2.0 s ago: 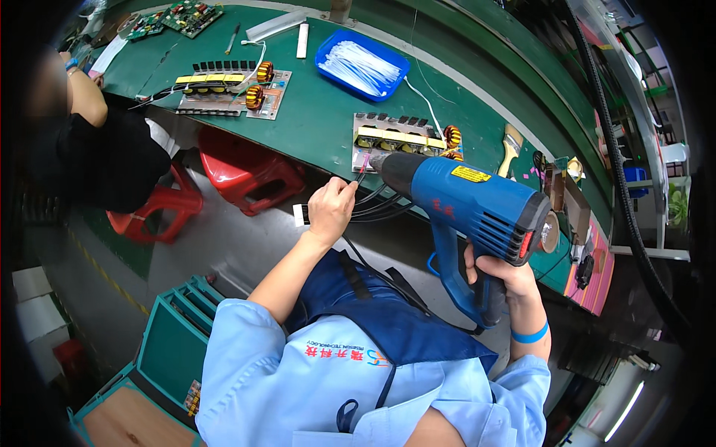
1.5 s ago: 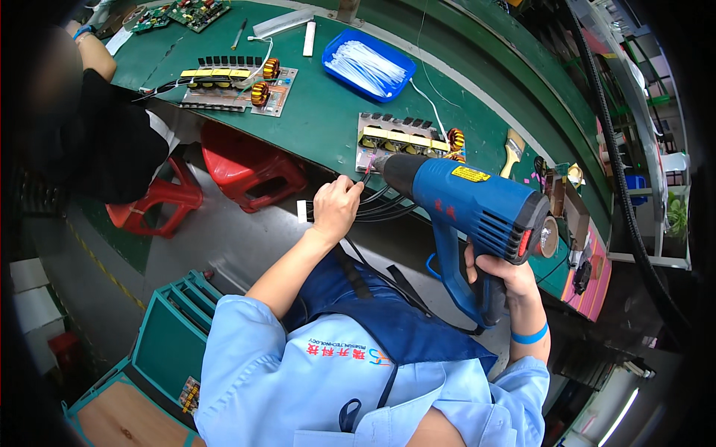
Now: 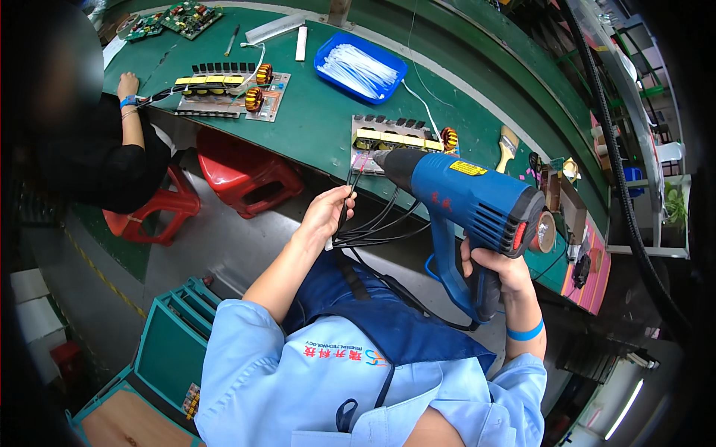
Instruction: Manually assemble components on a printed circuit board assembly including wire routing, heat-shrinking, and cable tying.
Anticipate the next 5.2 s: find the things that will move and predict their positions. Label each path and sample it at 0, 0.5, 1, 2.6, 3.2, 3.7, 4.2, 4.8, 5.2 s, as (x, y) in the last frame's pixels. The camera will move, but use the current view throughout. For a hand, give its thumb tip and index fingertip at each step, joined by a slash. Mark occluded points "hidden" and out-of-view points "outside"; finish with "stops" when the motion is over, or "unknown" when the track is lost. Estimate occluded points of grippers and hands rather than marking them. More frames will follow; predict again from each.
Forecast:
blue heat gun: (468, 199) (471, 207) (474, 202) (520, 239) (534, 243) (481, 237) (326, 121) (294, 16) (301, 21)
left hand: (346, 187)/(350, 189) (353, 192)/(354, 191) (361, 197)/(362, 192) (349, 216)/(344, 214) (396, 257)/(401, 245) (423, 284)/(440, 256) (290, 201)/(290, 156) (281, 56)/(275, 32) (295, 60)/(284, 38)
right hand: (471, 257)/(467, 241) (478, 266)/(471, 239) (481, 263)/(474, 237) (519, 283)/(512, 263) (500, 272)/(508, 246) (428, 271)/(451, 228) (328, 252)/(323, 229) (357, 216)/(359, 204) (318, 183)/(316, 175)

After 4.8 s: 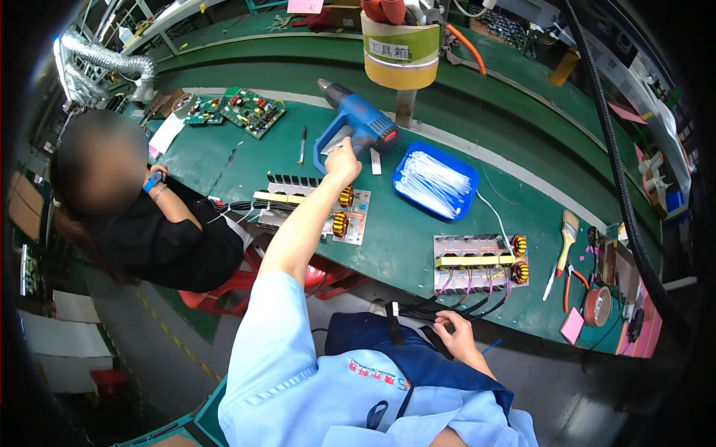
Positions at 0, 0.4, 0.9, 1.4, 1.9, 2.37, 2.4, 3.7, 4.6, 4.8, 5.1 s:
blue heat gun: (360, 118) (369, 124) (373, 127) (371, 128) stops
circuit board with zip-tied cable bundle: (324, 208) (324, 208) (312, 210) (309, 218) (254, 269) (270, 286) (274, 284) (535, 312) (525, 315) (529, 316) (519, 314)
left hand: (355, 164)/(344, 137) (369, 170)/(354, 144) (289, 217)/(299, 192) (287, 221)/(299, 208) (238, 291)/(232, 274) (244, 317)/(241, 293) (247, 316)/(245, 292) (501, 321)/(523, 304) (521, 323)/(532, 306) (517, 333)/(522, 311) (477, 270)/(486, 248)
right hand: (437, 326)/(439, 315) (404, 303)/(402, 295) (363, 170)/(367, 175) (354, 159)/(363, 165) (358, 165)/(362, 174) (361, 179)/(367, 176) (359, 182)/(365, 177) (569, 302)/(568, 292) (564, 294)/(564, 283) (549, 327)/(550, 312) (532, 318)/(526, 307)

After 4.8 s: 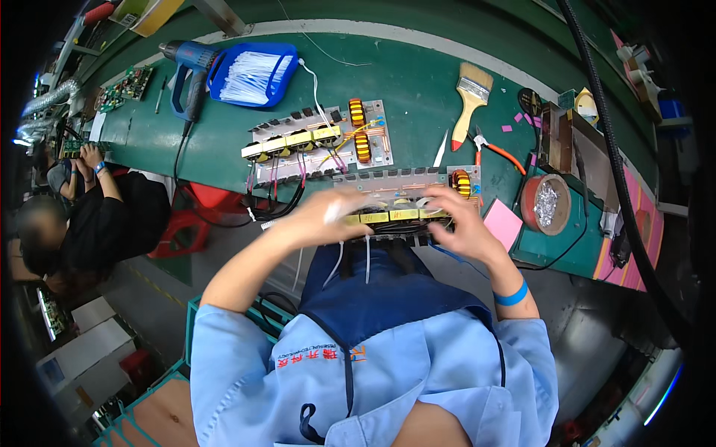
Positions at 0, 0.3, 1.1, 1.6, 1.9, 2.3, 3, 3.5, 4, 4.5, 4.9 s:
circuit board with pink-sleeved wires: (318, 142) (321, 138) (270, 145) stops
circuit board with zip-tied cable bundle: (403, 208) (401, 204) (418, 199) (409, 208) (407, 208) (410, 206) (409, 207) (415, 207) (412, 195) (414, 186) (410, 183)
orange-handled side cutters: (488, 149) (488, 149) (488, 149) (488, 149) (488, 149) (488, 149) (488, 149) (486, 145) (585, 158) (457, 267) (446, 215)
left hand: (367, 232)/(375, 201) (313, 153)/(316, 126) (255, 152)/(260, 131) (355, 175)/(364, 158) (354, 169)/(361, 160) (380, 249)/(389, 204) (347, 237)/(365, 190) (372, 226)/(395, 196) (371, 204)/(391, 181) (358, 210)/(371, 176) (375, 231)/(380, 222)
right hand: (433, 227)/(427, 203) (416, 212)/(399, 195) (437, 208)/(424, 189) (416, 219)/(404, 198) (417, 214)/(404, 198) (417, 214)/(405, 199) (445, 220)/(451, 213) (505, 151)/(503, 145) (589, 183)/(594, 170) (427, 286)/(448, 264) (459, 233)/(461, 199)

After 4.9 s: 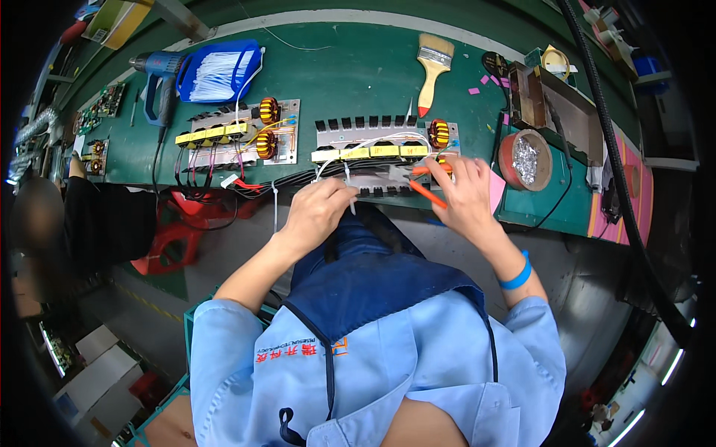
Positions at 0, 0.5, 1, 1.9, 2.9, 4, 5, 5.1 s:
orange-handled side cutters: (421, 178) (380, 165) (369, 166) (336, 173) (289, 180) (310, 191) (474, 82) (469, 87)
white cable tie tails: (351, 201) hidden hidden (324, 220) (275, 214) hidden hidden hidden
left hand: (350, 203)/(354, 193) (333, 170)/(333, 167) (293, 156)/(297, 156) (324, 194)/(332, 206) (277, 205)/(284, 213) (251, 136)/(245, 156) (368, 123)/(379, 114) (368, 121)/(377, 112)
right hand: (439, 198)/(435, 161) (410, 166)/(393, 149) (395, 159)/(378, 142) (363, 162)/(349, 148) (314, 167)/(296, 153) (326, 190)/(326, 179) (461, 105)/(477, 96) (458, 108)/(475, 98)

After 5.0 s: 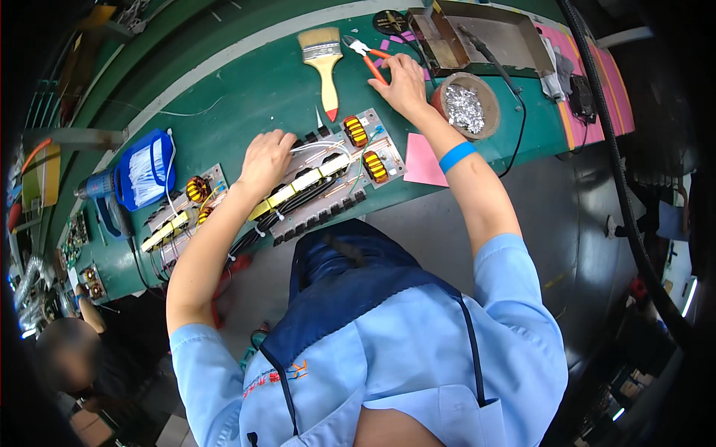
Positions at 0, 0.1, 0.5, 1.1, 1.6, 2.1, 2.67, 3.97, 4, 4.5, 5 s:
circuit board with zip-tied cable bundle: (320, 179) (319, 179) (319, 178) (314, 179) (324, 253) (321, 232) (323, 231) (309, 237) stops
orange-handled side cutters: (370, 56) (370, 63) (376, 66) (376, 66) (376, 66) (376, 66) (376, 66) (377, 66) (380, 63) (367, 163) (362, 166)
left hand: (287, 154)/(292, 141) (286, 153)/(289, 140) (286, 173)/(284, 161) (264, 227)/(261, 194) (239, 265)/(252, 259) (255, 253)/(267, 246) (227, 255)/(248, 246) (257, 298)/(263, 282) stops
right hand: (373, 83)/(384, 66) (373, 87)/(385, 67) (382, 135)/(364, 121) (384, 169)/(373, 166) (392, 218)/(359, 210) (349, 178)/(332, 194) (349, 180)/(334, 193) (383, 79)/(394, 51) (384, 77)/(396, 51) (408, 150)/(377, 137) (402, 155)/(372, 140)

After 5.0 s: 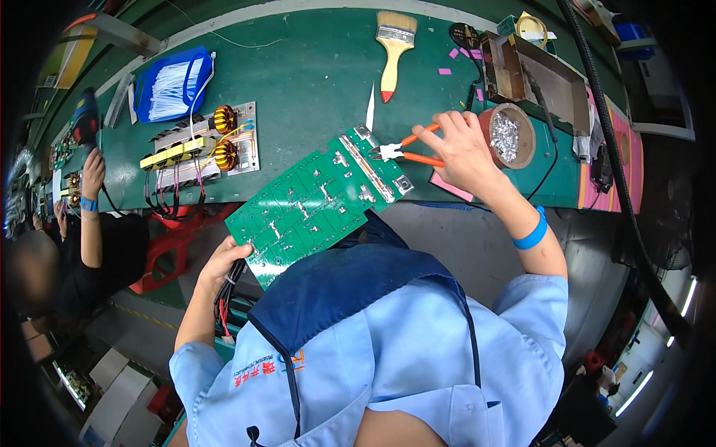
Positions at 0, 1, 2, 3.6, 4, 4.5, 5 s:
orange-handled side cutters: (409, 150) (422, 104) (423, 98) stops
right hand: (442, 156)/(422, 131) (421, 136)/(439, 102) (386, 146)/(378, 155) (364, 140)/(346, 136) (399, 116)/(392, 111) (391, 153)/(356, 163) (392, 145)/(354, 158)

